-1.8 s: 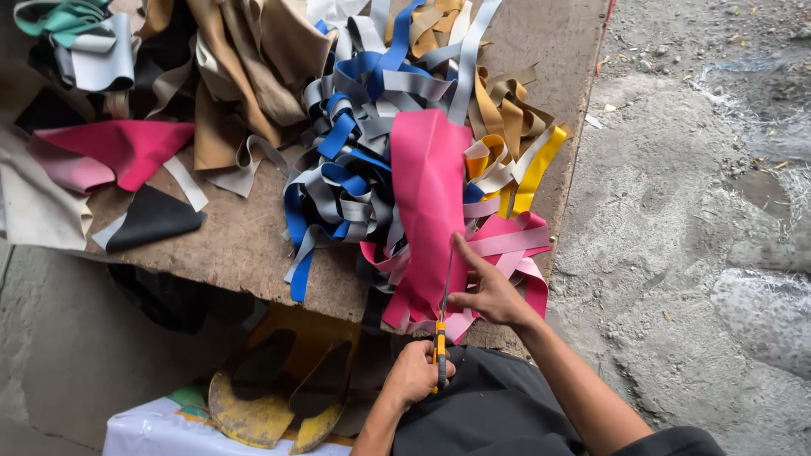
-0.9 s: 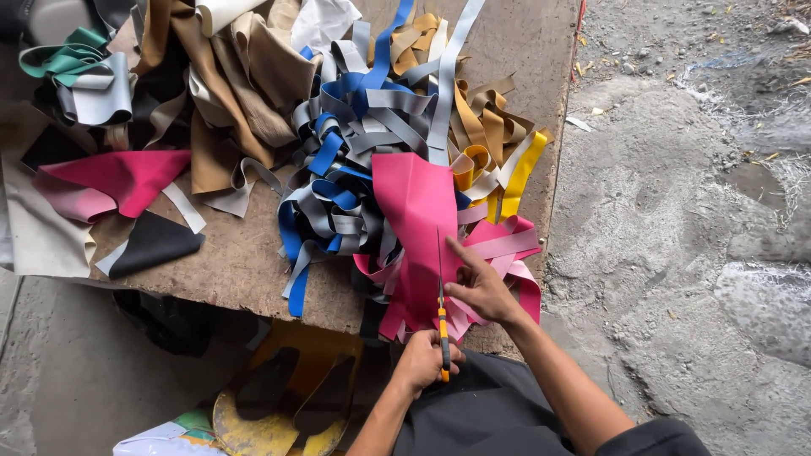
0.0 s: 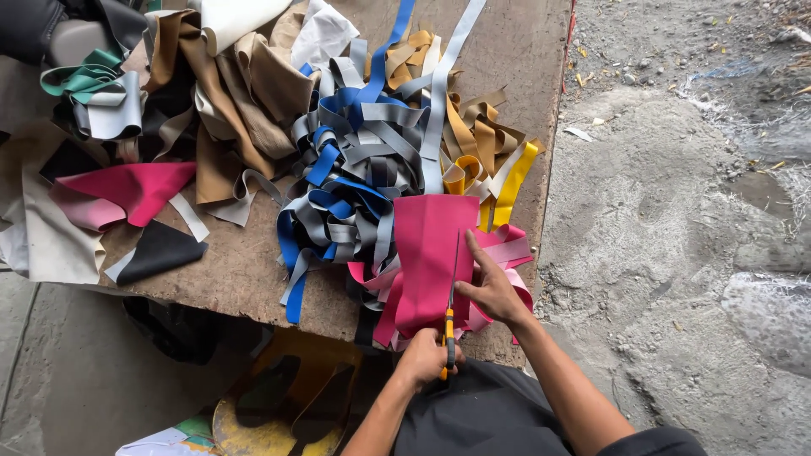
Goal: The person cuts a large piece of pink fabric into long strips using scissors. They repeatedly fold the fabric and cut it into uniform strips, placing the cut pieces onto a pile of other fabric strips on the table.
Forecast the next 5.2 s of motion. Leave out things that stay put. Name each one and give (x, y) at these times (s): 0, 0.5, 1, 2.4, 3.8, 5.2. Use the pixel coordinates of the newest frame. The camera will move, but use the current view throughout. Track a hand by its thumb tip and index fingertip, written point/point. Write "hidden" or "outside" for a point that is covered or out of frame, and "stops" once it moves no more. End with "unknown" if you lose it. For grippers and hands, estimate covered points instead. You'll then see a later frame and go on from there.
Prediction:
yellow-handled scissors: (450, 320) (462, 312) (463, 303) (444, 320) (465, 337) (458, 312)
long pink fabric piece: (433, 251) (447, 256) (449, 256) (415, 195) (453, 210) (461, 223)
left hand: (460, 359)/(456, 350) (469, 347)/(469, 345) (473, 338)/(469, 332) (459, 378)/(465, 356) (477, 368)/(477, 370) (464, 344)/(466, 346)
right hand: (454, 282)/(468, 230) (469, 281)/(482, 226) (475, 296)/(480, 236) (446, 159)/(443, 160) (466, 294)/(480, 236) (472, 293)/(486, 230)

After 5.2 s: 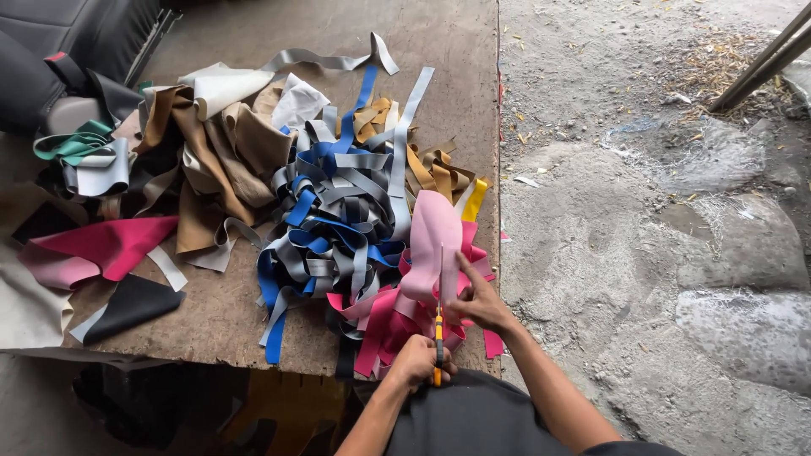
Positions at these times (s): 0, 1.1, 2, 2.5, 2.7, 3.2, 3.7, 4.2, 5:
yellow-handled scissors: (438, 328) (448, 327) (451, 328) (457, 329) (453, 327) (440, 331) (430, 340) stops
long pink fabric piece: (433, 243) (438, 262) (442, 280) (446, 291) (436, 292) (442, 251) (425, 233) (425, 254) (426, 270)
left hand: (447, 359)/(449, 361) (457, 363)/(454, 358) (460, 360)/(460, 357) (458, 366)/(463, 364) (458, 359)/(460, 354) (445, 370)/(444, 364) (448, 376)/(445, 366) (439, 376)/(440, 370) (436, 379)/(439, 374)
right hand: (450, 305)/(456, 249) (454, 290)/(465, 239) (459, 286)/(465, 241) (454, 272)/(474, 243) (448, 281)/(460, 253) (454, 215)/(449, 207) (432, 248)/(427, 236) (431, 296)/(432, 247) (438, 281)/(443, 242)

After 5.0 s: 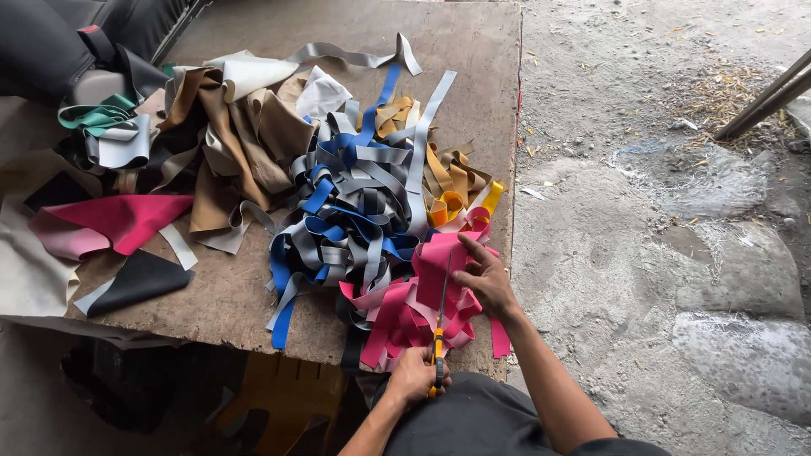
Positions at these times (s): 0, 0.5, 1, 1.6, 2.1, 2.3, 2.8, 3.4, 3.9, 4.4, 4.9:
yellow-handled scissors: (438, 337) (443, 335) (446, 334) (448, 330) (449, 331) (447, 326) (458, 339) (456, 331) (441, 331) (433, 327) (431, 328)
long pink fabric piece: (441, 263) (443, 267) (442, 267) (446, 265) (453, 269) (449, 264) (464, 275) (462, 263) (450, 220) (427, 256) (426, 262)
left hand: (444, 372)/(446, 368) (447, 373)/(447, 370) (453, 373)/(451, 365) (455, 366)/(454, 360) (456, 368)/(453, 362) (452, 362)/(453, 357) (460, 376)/(454, 368) (457, 367)/(457, 364) (453, 370)/(451, 354) (447, 363)/(442, 357) (437, 361)/(442, 357)
right hand: (453, 275)/(459, 237) (455, 277)/(464, 237) (458, 274)/(463, 237) (461, 280)/(472, 232) (466, 280)/(477, 235) (460, 290)/(471, 244) (460, 277)/(473, 252) (461, 258)/(462, 252) (455, 237)/(447, 214) (436, 275)/(440, 234) (432, 285)/(441, 241)

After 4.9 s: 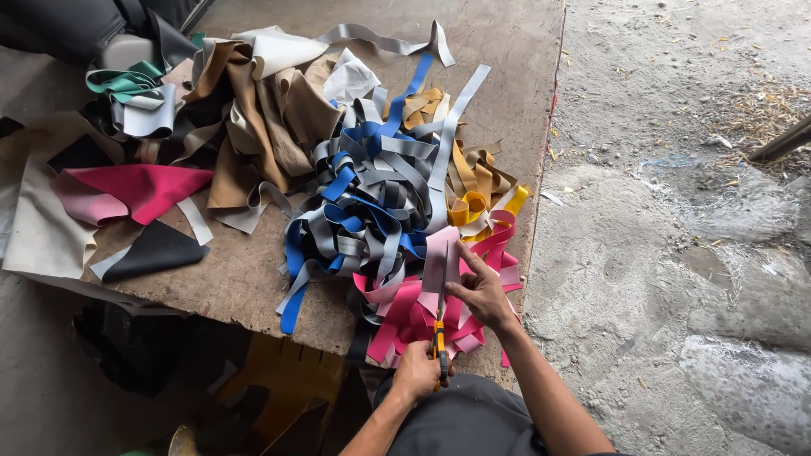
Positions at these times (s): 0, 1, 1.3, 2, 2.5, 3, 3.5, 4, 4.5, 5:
yellow-handled scissors: (440, 329) (445, 331) (445, 326) (453, 330) (454, 331) (452, 329) (454, 326) (452, 321) (373, 336) (323, 344)
long pink fabric piece: (441, 262) (453, 265) (453, 263) (468, 256) (466, 251) (461, 254) (459, 270) (470, 288) hidden hidden
left hand: (443, 362)/(448, 359) (450, 364)/(453, 358) (447, 356)/(450, 355) (452, 361)/(456, 359) (452, 363)/(457, 361) (452, 363)/(457, 360) (458, 359)/(460, 357) (460, 353)/(459, 352) (389, 365)/(396, 365) (350, 365)/(359, 374)
right hand: (445, 287)/(458, 242) (454, 289)/(467, 232) (456, 303)/(463, 240) (466, 285)/(473, 238) (468, 287)/(475, 239) (463, 294)/(472, 244) (461, 309)/(469, 253) (470, 319)/(472, 266) (440, 344)/(455, 287) (445, 318)/(453, 277)

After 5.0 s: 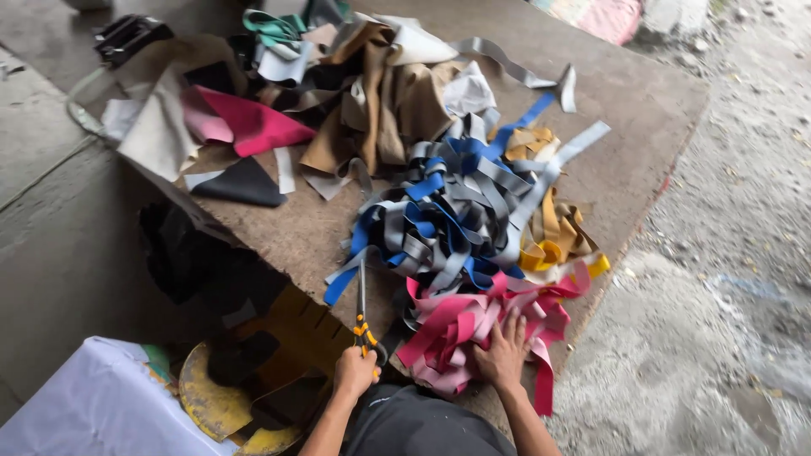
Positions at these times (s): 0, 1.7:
yellow-handled scissors: (361, 326) (334, 246)
triangular pink fabric piece: (247, 123) (225, 124)
left hand: (371, 354)/(375, 365) (283, 127)/(286, 130)

